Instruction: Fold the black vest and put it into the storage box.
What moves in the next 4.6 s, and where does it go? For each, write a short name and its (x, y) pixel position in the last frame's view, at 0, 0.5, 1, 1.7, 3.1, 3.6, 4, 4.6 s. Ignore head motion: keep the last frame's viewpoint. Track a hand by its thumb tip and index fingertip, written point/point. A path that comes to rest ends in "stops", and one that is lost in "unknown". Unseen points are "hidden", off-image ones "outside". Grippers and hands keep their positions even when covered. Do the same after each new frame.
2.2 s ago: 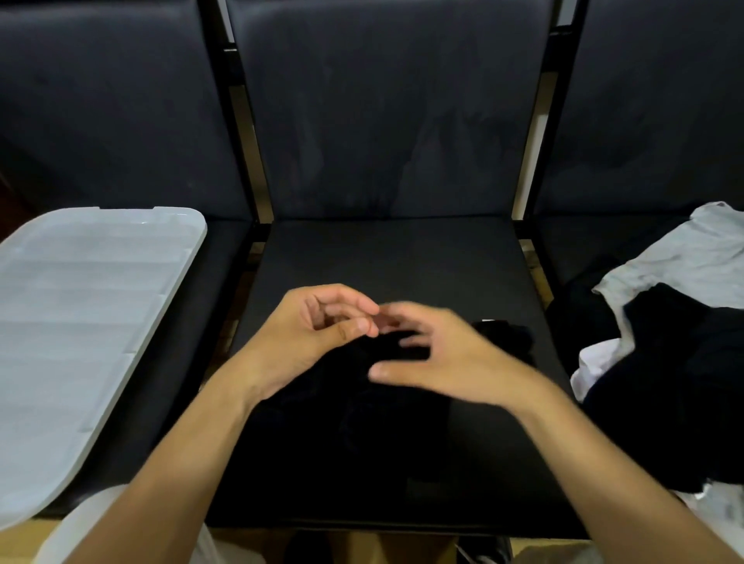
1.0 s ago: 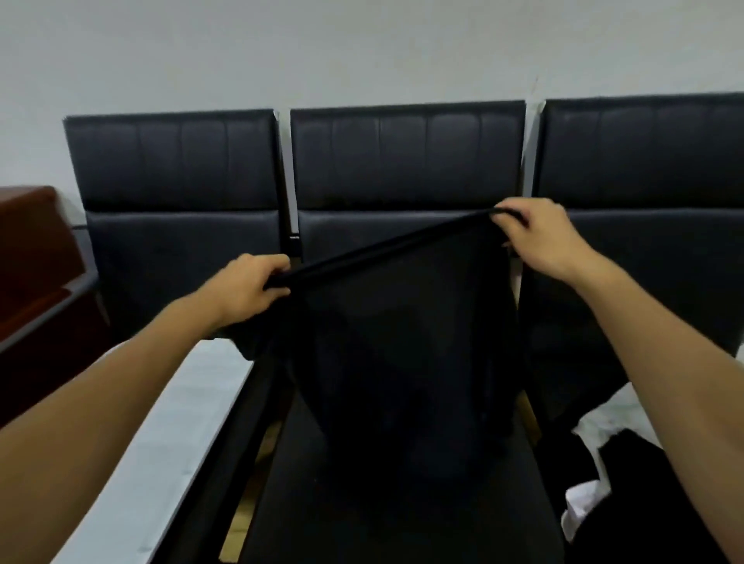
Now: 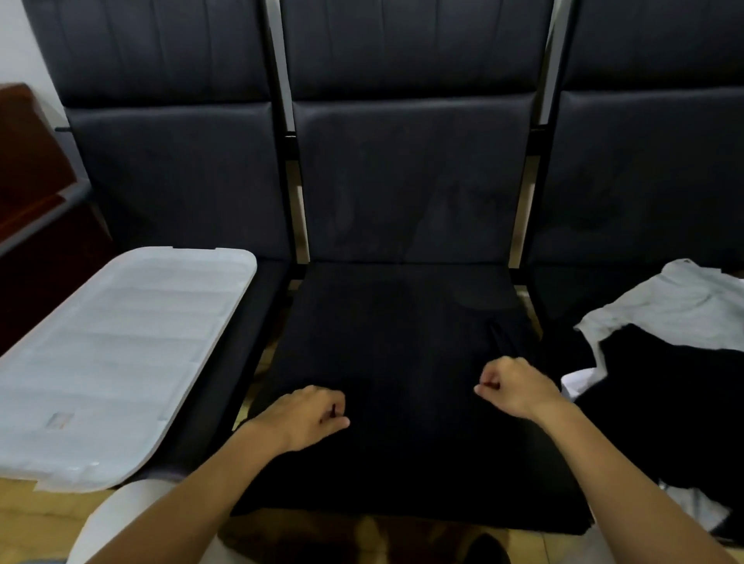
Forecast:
black vest: (389, 378) (414, 373) (422, 338) (475, 370) (471, 342) (477, 339) (479, 338) (500, 369)
left hand: (350, 420)/(341, 421) (496, 332)/(490, 312) (588, 326)/(580, 338) (539, 289)/(546, 284) (662, 389)/(657, 392) (649, 391)/(639, 376) (634, 391)/(639, 375) (587, 315)/(595, 312)
right hand: (474, 386)/(480, 387) (551, 367)/(555, 368) (548, 336)/(548, 328) (629, 368)/(630, 384) (656, 373)/(656, 381) (642, 380)/(649, 384) (644, 385)/(656, 394) (652, 392)/(657, 388)

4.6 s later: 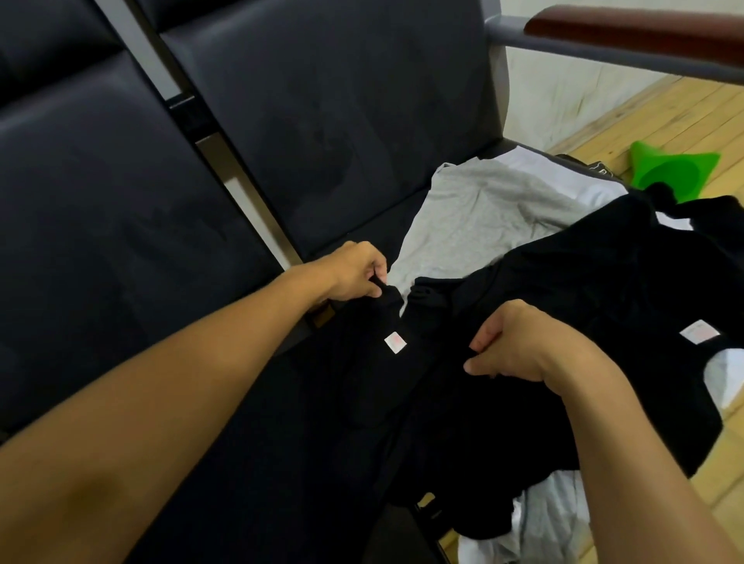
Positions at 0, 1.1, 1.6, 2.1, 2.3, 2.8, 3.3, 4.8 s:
black vest: (296, 454) outside outside hidden hidden hidden outside outside
left hand: (377, 293)/(382, 284) (219, 397)/(263, 372) (13, 426)/(65, 417) unknown
right hand: (462, 368)/(466, 355) (267, 535)/(301, 453) (198, 527)/(188, 521) unknown

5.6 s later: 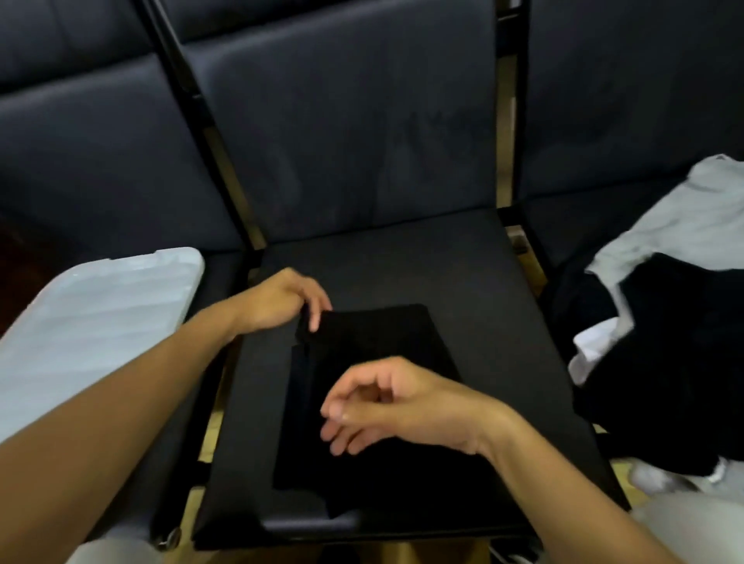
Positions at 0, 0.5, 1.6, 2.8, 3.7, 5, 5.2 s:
black vest: (366, 401) (368, 427) outside hidden hidden hidden hidden
black vest: (674, 361) (674, 361) (674, 361) (674, 361) outside outside (525, 451)
left hand: (298, 318)/(314, 329) (398, 366)/(414, 353) outside (219, 440)/(226, 444) (688, 386)/(663, 366) (683, 263)/(617, 304) (382, 364)/(362, 323)
right hand: (336, 411)/(330, 415) (411, 415)/(430, 370) outside (195, 443)/(208, 460) (723, 421)/(725, 356) (679, 359)/(714, 360) (553, 370)/(640, 365)

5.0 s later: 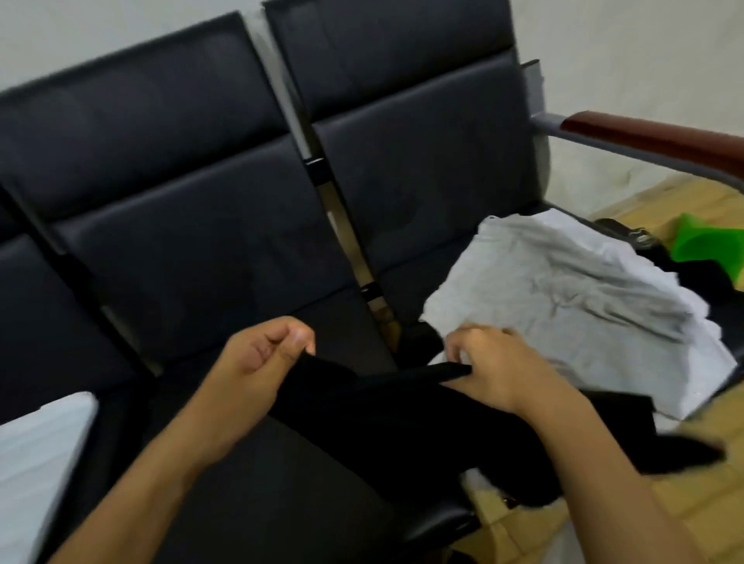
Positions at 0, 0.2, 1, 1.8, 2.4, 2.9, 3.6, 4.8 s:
black vest: (448, 424) (255, 522) outside outside outside outside (31, 470) (214, 467)
left hand: (317, 332)/(318, 360) (169, 450)/(164, 423) outside outside outside (63, 557)/(77, 494) outside (296, 454)/(294, 442)
right hand: (435, 376)/(453, 369) (342, 412)/(379, 391) (283, 360)/(274, 373) (286, 304)/(270, 324) (336, 351)/(299, 352) (175, 492)/(179, 506) (245, 263)/(252, 259) (374, 391)/(393, 371)

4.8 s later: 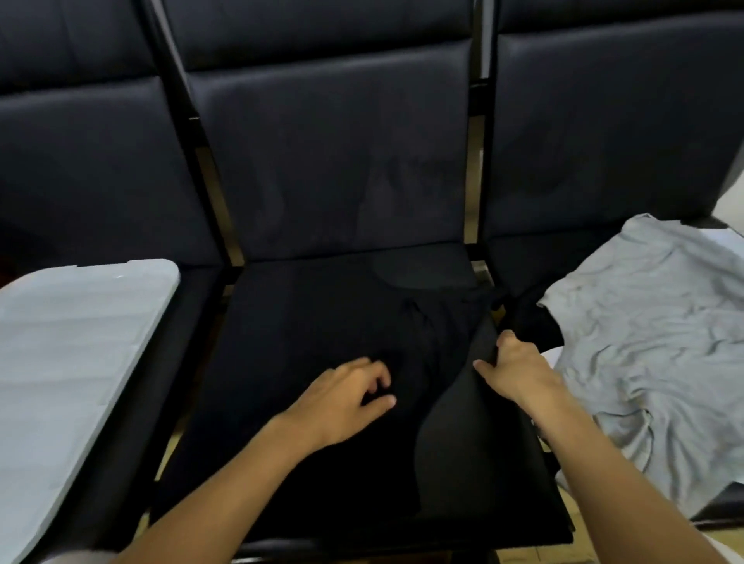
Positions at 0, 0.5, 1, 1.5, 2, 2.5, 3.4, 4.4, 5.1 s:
black vest: (320, 384) (332, 346) (357, 336) (399, 354) (436, 351) (466, 355) (391, 335) (344, 364) hidden
left hand: (396, 398)/(390, 385) (465, 316)/(425, 283) (552, 311)/(560, 333) (469, 269)/(463, 260) (542, 256)/(545, 236) (567, 286)/(536, 285) (380, 226)/(399, 239) (345, 263)/(349, 261) unknown
right hand: (476, 362)/(498, 348) (473, 328)/(482, 313) (517, 344)/(517, 329) (565, 357)/(585, 370) (630, 362)/(641, 365) (669, 366)/(682, 364) (457, 321)/(474, 328) (448, 330)/(455, 328) unknown

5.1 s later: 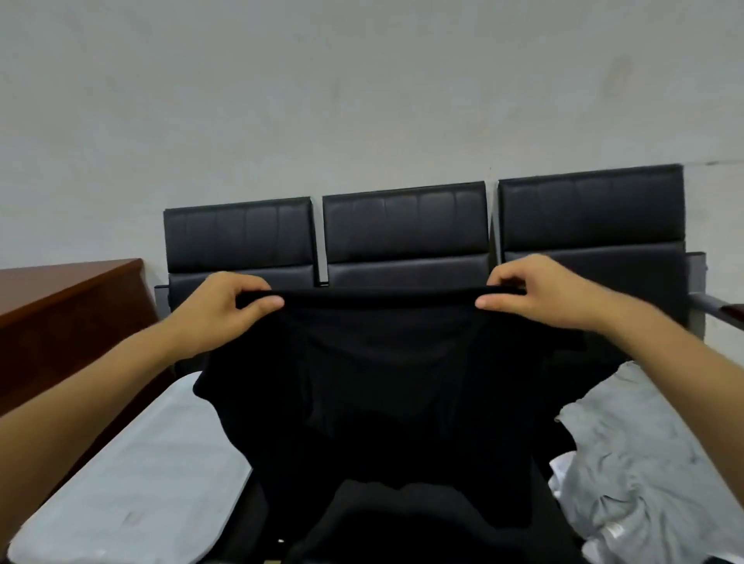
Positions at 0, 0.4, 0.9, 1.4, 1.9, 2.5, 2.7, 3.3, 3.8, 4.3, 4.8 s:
black vest: (378, 390) (407, 464) (418, 474) (421, 441) (420, 479) (454, 486) (478, 486) (422, 468) (413, 500) (233, 495) outside
left hand: (284, 301)/(281, 313) (270, 336)/(273, 351) (347, 395)/(346, 402) (361, 368)/(354, 369) (366, 505)/(346, 519) (508, 451)/(505, 427) (523, 431)/(521, 421) (346, 433)/(362, 438) (435, 468)/(449, 463) (179, 513)/(186, 507) outside
right hand: (478, 302)/(490, 307) (513, 325)/(525, 326) (470, 401)/(474, 401) (461, 365)/(468, 360) (479, 484)/(505, 501) (532, 486)/(545, 481) (568, 473)/(572, 471) (400, 486)/(396, 487) (449, 495)/(454, 484) (288, 460)/(262, 456) outside

